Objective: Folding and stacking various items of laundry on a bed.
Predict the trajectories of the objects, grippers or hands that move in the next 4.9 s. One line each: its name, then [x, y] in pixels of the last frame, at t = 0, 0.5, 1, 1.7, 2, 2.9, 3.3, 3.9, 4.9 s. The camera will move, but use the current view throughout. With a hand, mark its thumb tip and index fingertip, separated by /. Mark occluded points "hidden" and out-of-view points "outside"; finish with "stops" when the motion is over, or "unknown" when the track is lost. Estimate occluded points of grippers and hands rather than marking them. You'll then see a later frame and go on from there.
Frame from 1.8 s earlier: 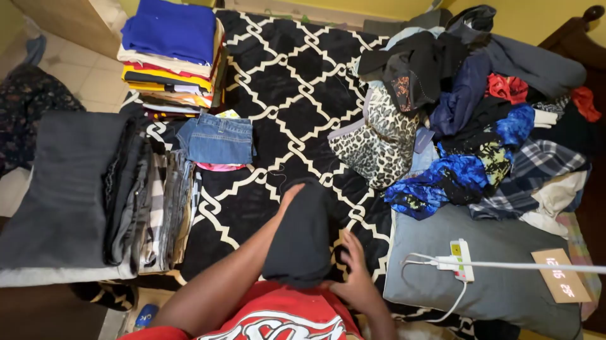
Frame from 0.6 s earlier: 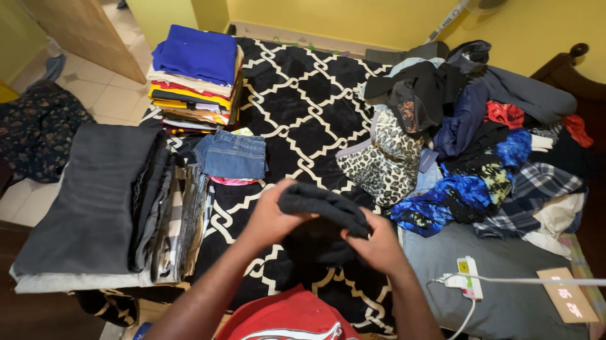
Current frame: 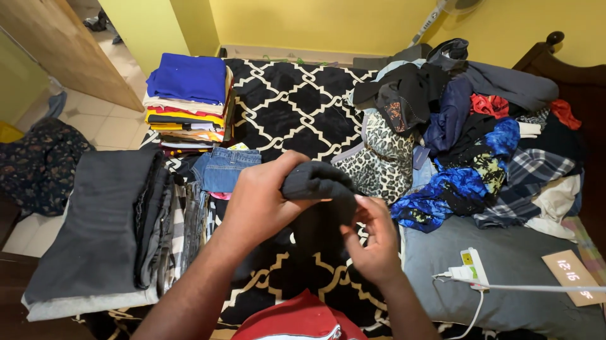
black leggings: [320, 203] [307, 221] [297, 232] [291, 228] [295, 227] [298, 225] [277, 232] [317, 231] [312, 192]
left hand: [321, 196]/[309, 169] [319, 213]/[306, 185] [304, 231]/[297, 206] [289, 218]/[280, 194] [293, 223]/[291, 204] [296, 217]/[293, 199] [270, 230]/[264, 208] [234, 229]/[230, 219] [297, 226]/[285, 220]
right hand: [345, 229]/[355, 203] [331, 242]/[327, 227] [311, 260]/[308, 242] [303, 275]/[306, 254] [308, 258]/[322, 216] [315, 252]/[315, 249] [339, 240]/[334, 226] [443, 220]/[442, 207] [375, 235]/[389, 228]

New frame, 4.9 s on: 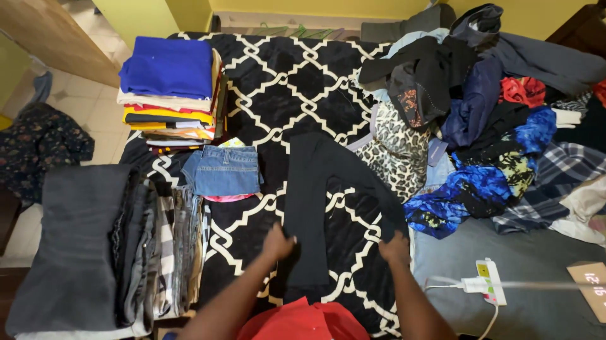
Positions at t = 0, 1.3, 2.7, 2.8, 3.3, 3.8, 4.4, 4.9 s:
black leggings: [312, 194] [320, 188] [319, 189] [319, 188] [316, 205] [308, 212] [305, 211] [308, 205]
left hand: [295, 237]/[283, 228] [278, 276]/[273, 278] [274, 280]/[278, 280] [275, 280]/[277, 280] [265, 235]/[270, 232] [298, 253]/[293, 250] [294, 259]/[290, 255] [300, 177]/[289, 167]
right hand: [380, 239]/[395, 230] [375, 243]/[381, 242] [435, 219]/[443, 213] [442, 213]/[451, 207] [358, 194]/[342, 180] [297, 296]/[286, 299] [307, 250]/[308, 250] [298, 257]/[297, 252]

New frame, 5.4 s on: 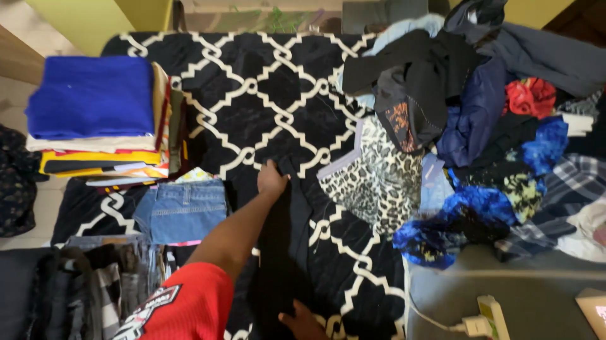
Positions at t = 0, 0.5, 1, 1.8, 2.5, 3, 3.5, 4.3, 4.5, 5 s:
black leggings: [284, 246] [287, 245] [289, 243] [288, 249] [287, 260] [284, 269] [279, 287] [285, 255] [290, 234] [289, 229]
left hand: [289, 176]/[275, 166] [291, 165]/[285, 161] [295, 207]/[280, 206] [282, 243]/[277, 239] [278, 331]/[278, 326] [269, 332]/[256, 317] outside [256, 235]/[275, 240] [264, 205]/[272, 208] [279, 233]/[273, 227]
right hand: [280, 312]/[283, 303] [285, 307]/[294, 293] [284, 323]/[284, 307] [288, 319]/[293, 307] outside [297, 331]/[305, 319] outside/[287, 339] [306, 253]/[316, 244] [310, 225]/[326, 217] [297, 233]/[317, 227]

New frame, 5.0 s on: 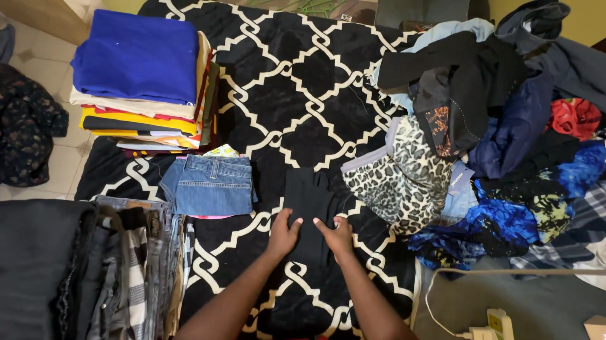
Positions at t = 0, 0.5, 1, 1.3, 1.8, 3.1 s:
black leggings: [309, 215] [308, 212] [309, 205] [308, 208] [295, 271] outside
left hand: [299, 218]/[294, 211] [299, 213]/[294, 201] [294, 191]/[297, 183] [303, 208]/[288, 203] [287, 277]/[293, 267] outside/[251, 337]
right hand: [316, 221]/[335, 218] [317, 218]/[329, 216] [332, 192]/[341, 182] [314, 208]/[333, 200] [305, 276]/[297, 271] outside/[278, 339]

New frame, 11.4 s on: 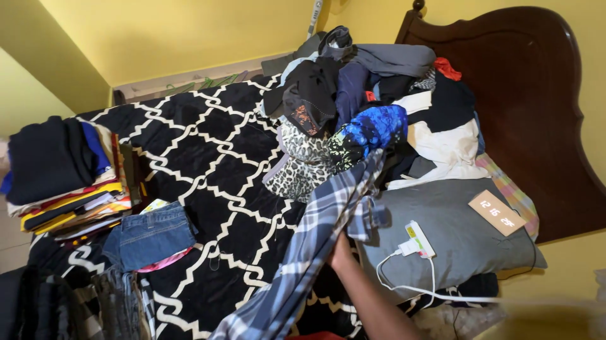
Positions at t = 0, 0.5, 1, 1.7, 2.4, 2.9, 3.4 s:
blue plaid garment: [308, 246] [273, 265] [236, 308] [243, 248] [250, 265] [253, 258] [223, 261]
right hand: [338, 204]/[326, 211] [258, 264]/[257, 249] [236, 334]/[227, 320] [285, 269]/[286, 247] [298, 221]/[298, 216] [278, 197]/[271, 191] [273, 197]/[275, 192]

